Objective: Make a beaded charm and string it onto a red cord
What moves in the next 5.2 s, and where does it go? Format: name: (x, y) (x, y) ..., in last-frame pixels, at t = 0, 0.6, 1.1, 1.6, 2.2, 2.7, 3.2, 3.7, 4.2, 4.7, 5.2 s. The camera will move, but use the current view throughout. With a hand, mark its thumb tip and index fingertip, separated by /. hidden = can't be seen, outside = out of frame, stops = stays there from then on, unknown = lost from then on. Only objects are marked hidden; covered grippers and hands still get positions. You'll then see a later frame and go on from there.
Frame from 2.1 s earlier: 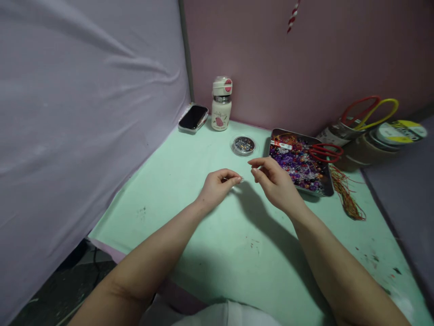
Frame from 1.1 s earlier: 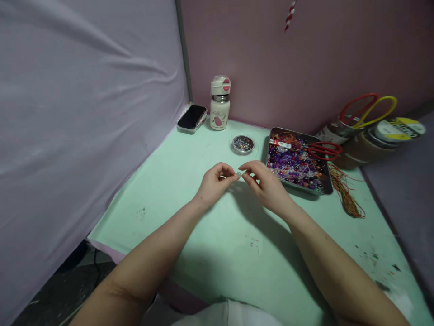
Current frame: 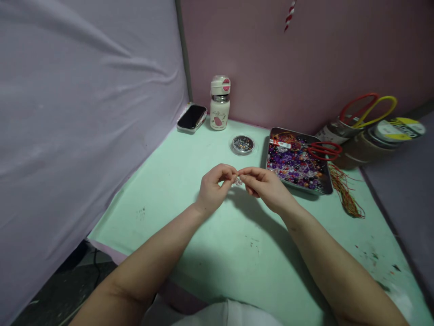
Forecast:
small clear beaded charm: (237, 182) (238, 185) (236, 179) (242, 172) (239, 182) (237, 178) (237, 180) (241, 187) (241, 184) (237, 180) (236, 181)
left hand: (236, 176)/(231, 181) (237, 178)/(231, 184) (232, 172)/(228, 169) (230, 172)/(232, 177) (236, 174)/(236, 183) (239, 174)/(237, 175) (240, 177)/(239, 177) (242, 185)/(243, 185) (242, 180)/(240, 181) (238, 177)/(232, 176) (236, 177)/(234, 177)
right hand: (239, 175)/(237, 176) (237, 180)/(240, 183) (246, 175)/(247, 179) (253, 165)/(257, 167) (244, 169)/(250, 173) (244, 171)/(244, 166) (243, 173)/(241, 176) (240, 177)/(239, 178) (242, 176)/(241, 179) (242, 180)/(244, 184) (239, 178)/(239, 179)

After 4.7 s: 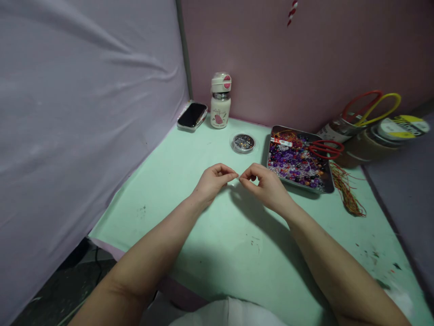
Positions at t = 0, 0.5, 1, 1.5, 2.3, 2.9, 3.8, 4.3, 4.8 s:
small clear beaded charm: (238, 178) (237, 179) (237, 180) (240, 184) (244, 169) (239, 185) (242, 173) (239, 172) (238, 170)
left hand: (239, 175)/(233, 175) (236, 175)/(235, 175) (234, 175)/(233, 179) (236, 178)/(235, 184) (233, 172)/(232, 177) (238, 183)/(236, 191) (243, 173)/(244, 172) (242, 174)/(238, 169) (240, 172)/(236, 168)
right hand: (243, 178)/(245, 183) (240, 176)/(240, 177) (240, 174)/(238, 175) (240, 177)/(240, 180) (254, 164)/(257, 164) (240, 183)/(239, 186) (247, 164)/(248, 168) (321, 139)/(319, 136) (327, 145)/(333, 143)

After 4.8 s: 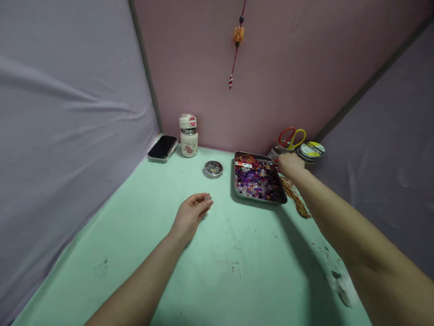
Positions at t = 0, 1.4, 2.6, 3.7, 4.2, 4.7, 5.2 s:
small clear beaded charm: (210, 198) (220, 209) (214, 203) (219, 213) stops
small red-handled scissors: (273, 164) (234, 218) (235, 218) (234, 220) (237, 215) (246, 208) (250, 205)
left hand: (212, 200)/(209, 196) (221, 209)/(218, 207) (213, 201)/(213, 198) (222, 209)/(220, 213) (221, 211)/(222, 206) (224, 211)/(221, 209) (222, 209)/(220, 205)
right hand: (275, 166)/(279, 163) (232, 227)/(237, 219) (233, 228)/(240, 222) (231, 228)/(240, 226) (233, 223)/(243, 221) (242, 213)/(251, 213) (246, 209)/(256, 210)

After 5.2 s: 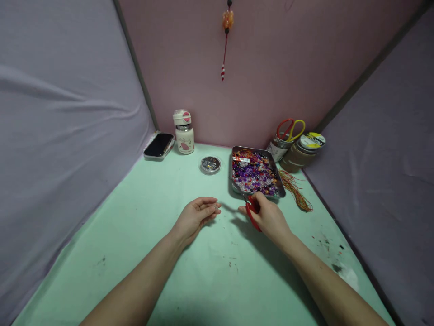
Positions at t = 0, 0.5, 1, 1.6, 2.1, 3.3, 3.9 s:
small red-handled scissors: (247, 200) (244, 202) (243, 203) (241, 203) (262, 194) (267, 162) (269, 167)
left hand: (217, 206)/(216, 201) (217, 205)/(217, 200) (216, 204)/(214, 198) (215, 202)/(213, 198) (214, 204)/(212, 197) (216, 211)/(216, 205) (215, 218)/(222, 212)
right hand: (242, 205)/(253, 205) (241, 206)/(250, 206) (240, 208)/(249, 208) (240, 208)/(248, 208) (258, 195)/(266, 193) (267, 161)/(274, 159) (235, 153)/(234, 152)

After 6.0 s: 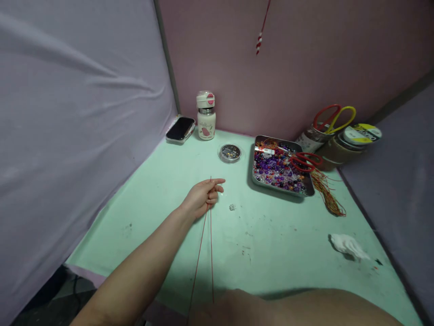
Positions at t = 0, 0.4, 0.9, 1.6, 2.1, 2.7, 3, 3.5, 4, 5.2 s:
thin red cord: (207, 249) (210, 252) (216, 251) (217, 252) (217, 255) (216, 256) (216, 256) (217, 251) (217, 249) (273, 167)
left hand: (218, 180)/(224, 181) (214, 177)/(220, 177) (219, 178)/(228, 181) (234, 188)/(242, 195) (241, 204)/(241, 220) (240, 209)/(233, 226) (240, 210)/(233, 225) (234, 192)/(232, 194) (232, 189)/(230, 192) (225, 188)/(226, 190)
right hand: outside outside (237, 187)/(237, 183) (239, 199)/(238, 200) (237, 200)/(236, 205) (234, 205)/(231, 208) (235, 207)/(232, 210) (238, 189)/(235, 192) (234, 189)/(234, 189) (341, 142)/(339, 143)

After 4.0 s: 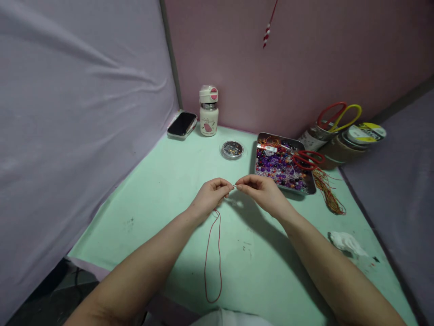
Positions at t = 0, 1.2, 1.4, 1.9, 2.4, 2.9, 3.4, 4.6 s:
thin red cord: (219, 244) (277, 165) (286, 163) (258, 196) (234, 184) (234, 181) (234, 186) (235, 190)
left hand: (234, 186)/(232, 189) (228, 184)/(228, 186) (226, 182)/(225, 185) (227, 187)/(228, 191) (227, 184)/(228, 188) (223, 181)/(225, 180) (233, 183)/(235, 175) (233, 188)/(233, 192)
right hand: (237, 185)/(236, 186) (347, 140)/(345, 141) (380, 137)/(375, 134) (299, 169)/(293, 164) (240, 182)/(241, 189) (243, 181)/(243, 187) (236, 185)/(236, 193) (237, 186)/(239, 192)

